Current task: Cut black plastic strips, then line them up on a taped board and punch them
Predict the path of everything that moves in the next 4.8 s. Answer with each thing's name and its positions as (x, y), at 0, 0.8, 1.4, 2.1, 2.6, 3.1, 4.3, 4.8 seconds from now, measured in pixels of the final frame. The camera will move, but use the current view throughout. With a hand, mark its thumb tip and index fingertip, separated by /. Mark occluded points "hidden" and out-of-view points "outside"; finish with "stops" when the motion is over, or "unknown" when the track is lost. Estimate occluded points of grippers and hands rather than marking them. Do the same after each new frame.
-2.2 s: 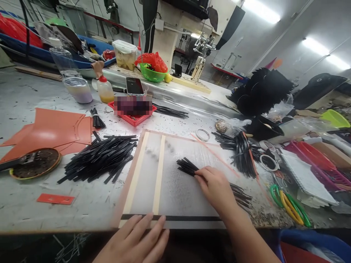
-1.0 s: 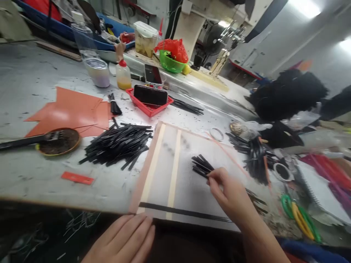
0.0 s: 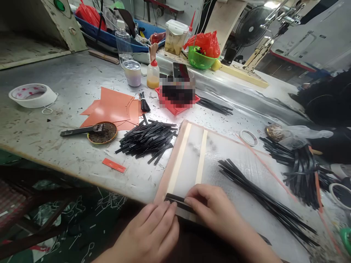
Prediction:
black plastic strip: hidden hidden hidden (261, 191) (228, 203) (214, 201) stops
left hand: (167, 230)/(177, 220) (167, 224)/(177, 217) (177, 222)/(182, 217) (187, 224)/(192, 222) (175, 227)/(181, 221) (171, 222)/(178, 215) (170, 213)/(180, 211) (187, 220)/(194, 214)
right hand: (187, 199)/(186, 207) (208, 204)/(212, 212) (209, 207)/(213, 214) (252, 186)/(249, 186) (205, 197)/(206, 203) (188, 197)/(184, 200) (210, 201)/(213, 208) (209, 201)/(212, 208)

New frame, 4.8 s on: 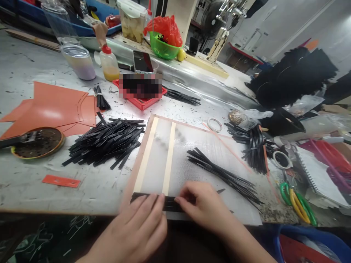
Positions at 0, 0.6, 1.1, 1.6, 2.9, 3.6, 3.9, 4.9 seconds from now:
black plastic strip: hidden (220, 171) (183, 190) (178, 196) (179, 195) (180, 196) hidden hidden
black plastic strip: hidden hidden hidden hidden hidden (222, 169) (204, 180) (180, 191)
left hand: (152, 228)/(162, 217) (163, 218)/(164, 217) (135, 235)/(148, 219) (133, 228)/(147, 210) (141, 222)/(154, 207) (159, 215)/(166, 206) unknown
right hand: (178, 198)/(181, 205) (209, 162)/(204, 163) (166, 186)/(167, 195) (155, 191)/(159, 201) (171, 193)/(176, 200) (210, 158)/(207, 160) (183, 171)/(182, 178) (154, 184)/(157, 196)

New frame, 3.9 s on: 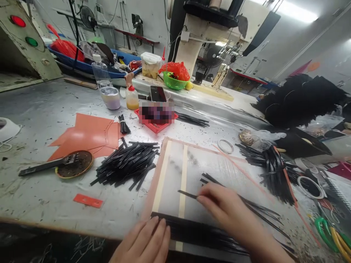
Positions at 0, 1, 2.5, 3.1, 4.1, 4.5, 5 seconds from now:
black plastic strip: (225, 207) (200, 217) (200, 217) (201, 219) hidden hidden hidden
black plastic strip: hidden hidden hidden (243, 211) (200, 216) (202, 217) (199, 212)
right hand: (202, 195)/(201, 203) (174, 207)/(176, 220) (201, 213)/(208, 219) (225, 196)/(224, 200) (173, 204)/(176, 215) (175, 204)/(178, 215) (193, 209)/(197, 217)

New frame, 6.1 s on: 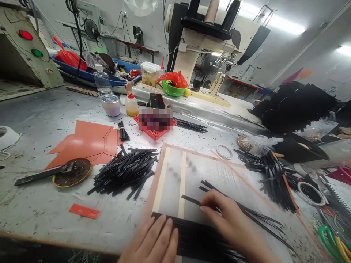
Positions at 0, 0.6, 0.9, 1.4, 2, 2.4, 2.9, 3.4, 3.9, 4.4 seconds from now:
black plastic strip: (226, 216) (201, 217) (200, 217) (201, 219) (201, 220) (199, 217) hidden hidden hidden hidden
black plastic strip: hidden hidden hidden hidden hidden (242, 206) (219, 206) (199, 213) (196, 211) (199, 212)
left hand: (171, 249)/(177, 232) (160, 250)/(169, 232) (161, 248)/(169, 229) (171, 254)/(170, 229) (178, 258)/(174, 227) outside/(190, 229) (173, 257)/(173, 231) (173, 258)/(169, 227) outside/(171, 226) (178, 260)/(172, 223)
right hand: (204, 206)/(201, 208) (172, 210)/(174, 220) (172, 210)/(173, 221) (177, 211)/(180, 222) (193, 214)/(201, 226) (222, 210)/(226, 216) (200, 201)/(200, 206) (173, 206)/(174, 212) (183, 206)/(188, 214) (193, 209)/(200, 218)

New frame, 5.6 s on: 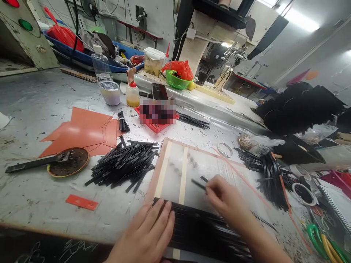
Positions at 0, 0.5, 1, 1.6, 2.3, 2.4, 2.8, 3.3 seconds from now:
black plastic strip: (230, 202) (199, 203) (198, 209) (199, 205) (198, 205) (198, 205) (198, 205) hidden
black plastic strip: (240, 205) (240, 205) (240, 205) (240, 205) (239, 200) (237, 201) (227, 196) (198, 204)
left hand: (176, 258)/(175, 216) (178, 255)/(174, 218) (177, 257)/(173, 217) (176, 257)/(173, 214) outside/(187, 218) outside/(188, 218) (182, 252)/(176, 217) (181, 247)/(173, 210)
right hand: (208, 189)/(209, 194) (176, 196)/(174, 201) (171, 197)/(171, 205) (193, 202)/(197, 208) (218, 187)/(215, 184) (218, 187)/(216, 187) (205, 187)/(205, 190) (174, 193)/(173, 198)

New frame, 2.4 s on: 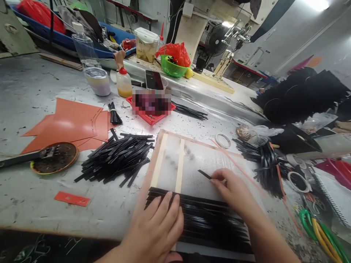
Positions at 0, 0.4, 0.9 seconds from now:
black plastic strip: (233, 192) (224, 188) (195, 197)
left hand: (187, 256)/(183, 211) (176, 245)/(170, 210) (176, 240)/(167, 204)
right hand: (214, 179)/(212, 179) (201, 179)/(201, 182) (169, 187)/(168, 192)

